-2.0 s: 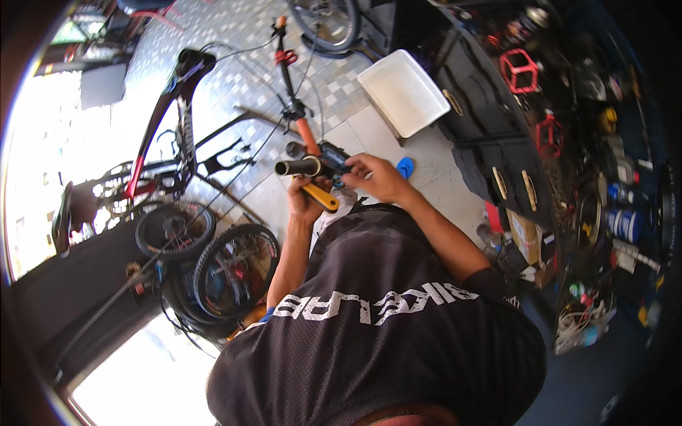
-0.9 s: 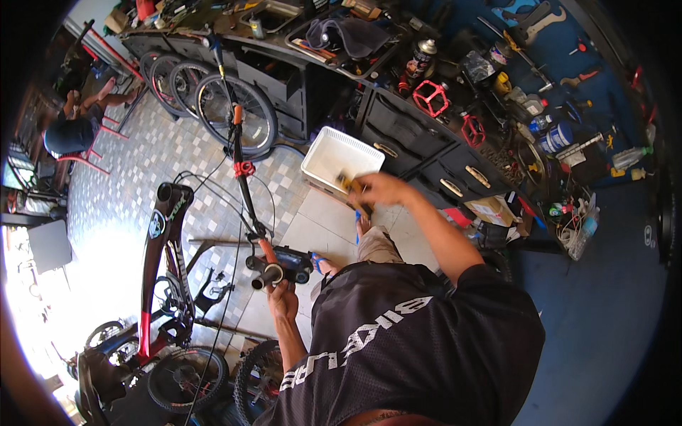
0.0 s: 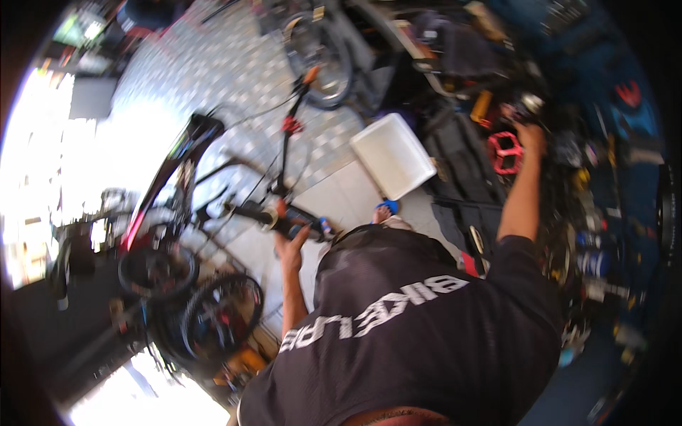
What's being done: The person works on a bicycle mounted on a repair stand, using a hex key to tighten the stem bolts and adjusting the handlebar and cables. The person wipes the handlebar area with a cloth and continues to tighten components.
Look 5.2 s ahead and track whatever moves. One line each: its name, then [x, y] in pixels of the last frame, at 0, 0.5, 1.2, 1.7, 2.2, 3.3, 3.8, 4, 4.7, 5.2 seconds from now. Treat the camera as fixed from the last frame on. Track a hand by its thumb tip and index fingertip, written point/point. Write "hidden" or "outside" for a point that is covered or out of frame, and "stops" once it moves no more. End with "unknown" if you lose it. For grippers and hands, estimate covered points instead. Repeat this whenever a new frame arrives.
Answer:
black suspension fork: [273, 218] [253, 236] [251, 235] [253, 241] [270, 243] [277, 250] [275, 248] [276, 238] [258, 232] [260, 230]
olive and dark gray cloth: hidden [543, 120] [274, 189] [256, 232] [275, 236] [263, 246] [267, 232] [267, 228] [269, 240] [251, 223]
left hand: [303, 231]/[283, 209] [295, 252]/[273, 229] [279, 257]/[260, 232] [287, 261]/[264, 238] [307, 265]/[280, 242] [302, 286]/[294, 266] [304, 278]/[287, 248] [306, 273]/[287, 240] [291, 259]/[266, 226] [290, 259]/[269, 232]
right hand: [513, 121]/[522, 128] [582, 129]/[574, 125] [303, 202]/[291, 179] [247, 253]/[261, 221] [270, 262]/[262, 231] [295, 244]/[258, 249] [287, 257]/[267, 228] [279, 257]/[269, 229] [277, 254]/[266, 225] [253, 241]/[247, 218]

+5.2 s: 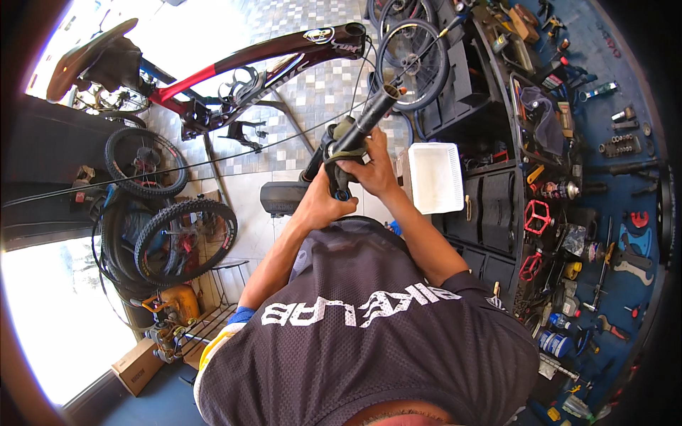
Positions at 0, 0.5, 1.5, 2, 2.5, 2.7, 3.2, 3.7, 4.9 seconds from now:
black suspension fork: [340, 158] [337, 156] [336, 166] [327, 145] [329, 148] [322, 146] [315, 137] [324, 136] [325, 134]
olive and dark gray cloth: [344, 144] [336, 136] [517, 83] [437, 108] [324, 133] [326, 116] [429, 80] [343, 154] [320, 135]
left hand: [354, 200]/[344, 166] [353, 200]/[341, 186] [339, 211]/[339, 183] [330, 187]/[332, 166] [333, 190]/[332, 163] [322, 194]/[326, 168] [311, 182]/[316, 161] [325, 179]/[329, 157] [330, 183]/[330, 153]
right hand: [335, 161]/[343, 138] [325, 140]/[332, 123] [577, 69]/[557, 53] [483, 111]/[446, 85] [314, 117]/[317, 120] [320, 86]/[320, 96] [479, 57]/[454, 54] [336, 156]/[339, 139] [310, 133]/[325, 122]

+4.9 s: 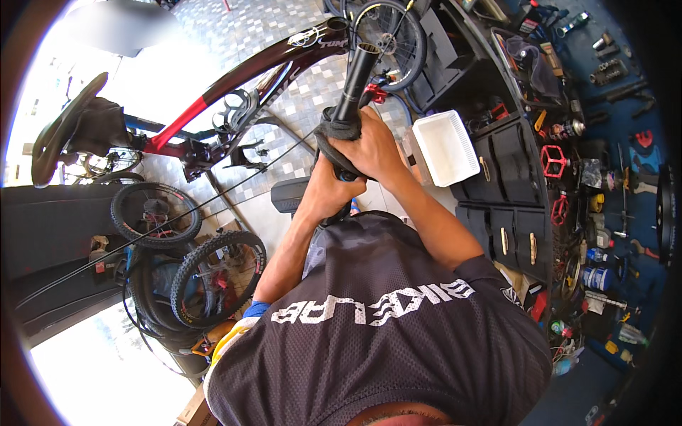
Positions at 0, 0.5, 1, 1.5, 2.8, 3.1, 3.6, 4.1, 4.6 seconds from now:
black suspension fork: [341, 136] [351, 144] [355, 152] [359, 143] [331, 194] [317, 207] [295, 168] [243, 151] [245, 141]
olive and dark gray cloth: [338, 138] [378, 146] [380, 145] [362, 134] [312, 165] [287, 182] [368, 57] [453, 108] [419, 19]
red and black bicycle frame: [224, 86] [224, 86] [224, 86] [224, 86] [224, 86] [224, 86] [224, 86] [238, 88] [239, 94]
left hand: [361, 184]/[351, 154] [365, 194]/[358, 165] [358, 207]/[361, 178] [371, 191]/[364, 161] [324, 179]/[339, 163] [356, 159]/[341, 123] [354, 113]/[349, 89] [264, 60]/[256, 51] [250, 57]/[239, 57]
right hand: [328, 139]/[339, 124] [375, 140]/[357, 133] [386, 169]/[349, 139] [353, 146]/[357, 123] [304, 148]/[314, 123] [284, 166]/[293, 132] [445, 29]/[449, 7] [438, 86]/[445, 92] [423, 23]/[419, 10]

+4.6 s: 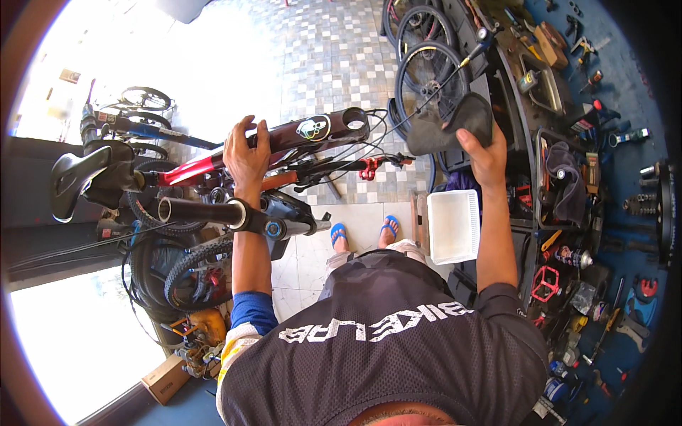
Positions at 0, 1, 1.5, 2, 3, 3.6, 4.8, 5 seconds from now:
black suspension fork: [244, 216] [257, 203] [258, 204] [260, 207] [258, 208] [264, 203] [257, 197] [257, 197]
olive and dark gray cloth: [453, 125] [386, 153] [402, 78] [366, 114] [450, 165] [378, 107] [428, 167] [424, 165]
red and black bicycle frame: [254, 144] [264, 144] [267, 143] [267, 142] [268, 143] [269, 138] [266, 139] [263, 139]
left hand: [262, 125]/[252, 119] [275, 119]/[270, 127] [276, 121]/[269, 129] [278, 121]/[270, 130] [284, 126]/[273, 133] [285, 121]/[273, 129] stops
right hand: [455, 134]/[458, 110] [379, 142]/[367, 125] [424, 100]/[398, 92] [386, 108]/[375, 117] [449, 117]/[451, 108] [396, 122]/[386, 113] [463, 129]/[445, 134] [434, 115]/[425, 121]

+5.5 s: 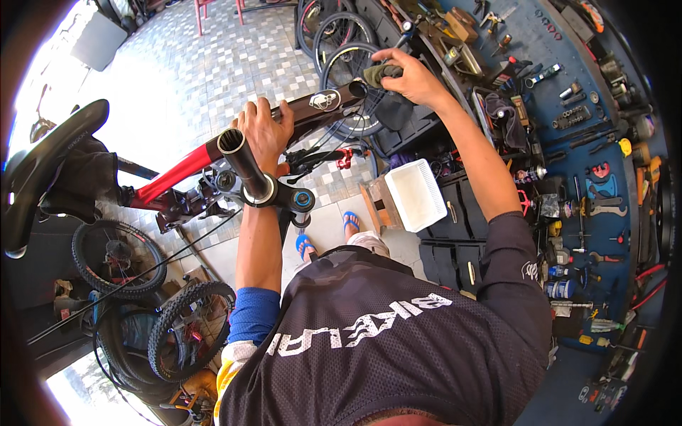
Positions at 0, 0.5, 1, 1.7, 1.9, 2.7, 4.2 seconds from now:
black suspension fork: [261, 191] [263, 190] [267, 193] [269, 190] [267, 191] [265, 191] [251, 205]
olive and dark gray cloth: [386, 91] [362, 87] [381, 120] [368, 88] [374, 92] [414, 110] [328, 157]
red and black bicycle frame: [243, 134] [241, 133] [244, 137] [245, 134] [242, 136] [245, 136] [256, 139]
left hand: [283, 102]/[266, 111] [284, 102]/[267, 111] [286, 104]/[270, 112] [286, 102]/[271, 112] [285, 103]/[269, 113] [286, 104]/[271, 113] [267, 117]/[255, 122]
right hand: [379, 74]/[376, 69] [359, 83]/[354, 74] [363, 98]/[376, 95] [375, 89]/[364, 83] [375, 95]/[370, 87] [411, 84]/[406, 82] [337, 141]/[341, 139]

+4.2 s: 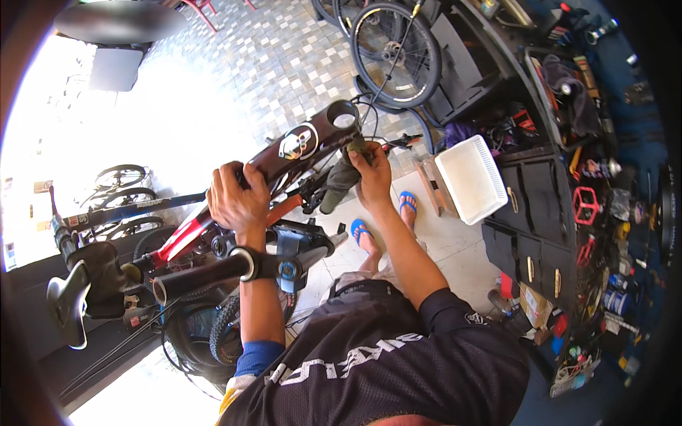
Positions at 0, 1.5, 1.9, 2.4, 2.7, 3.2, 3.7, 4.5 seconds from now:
olive and dark gray cloth: [344, 174] [336, 169] [336, 172] [334, 166] [333, 163] [343, 159] [344, 154] [340, 154]
right hand: [352, 153]/[359, 147] [348, 153]/[336, 136] [363, 139]/[346, 128] [363, 139]/[344, 122] [348, 140]/[337, 129] [370, 132]/[354, 116] [367, 125]/[346, 117] [341, 121]/[334, 113]

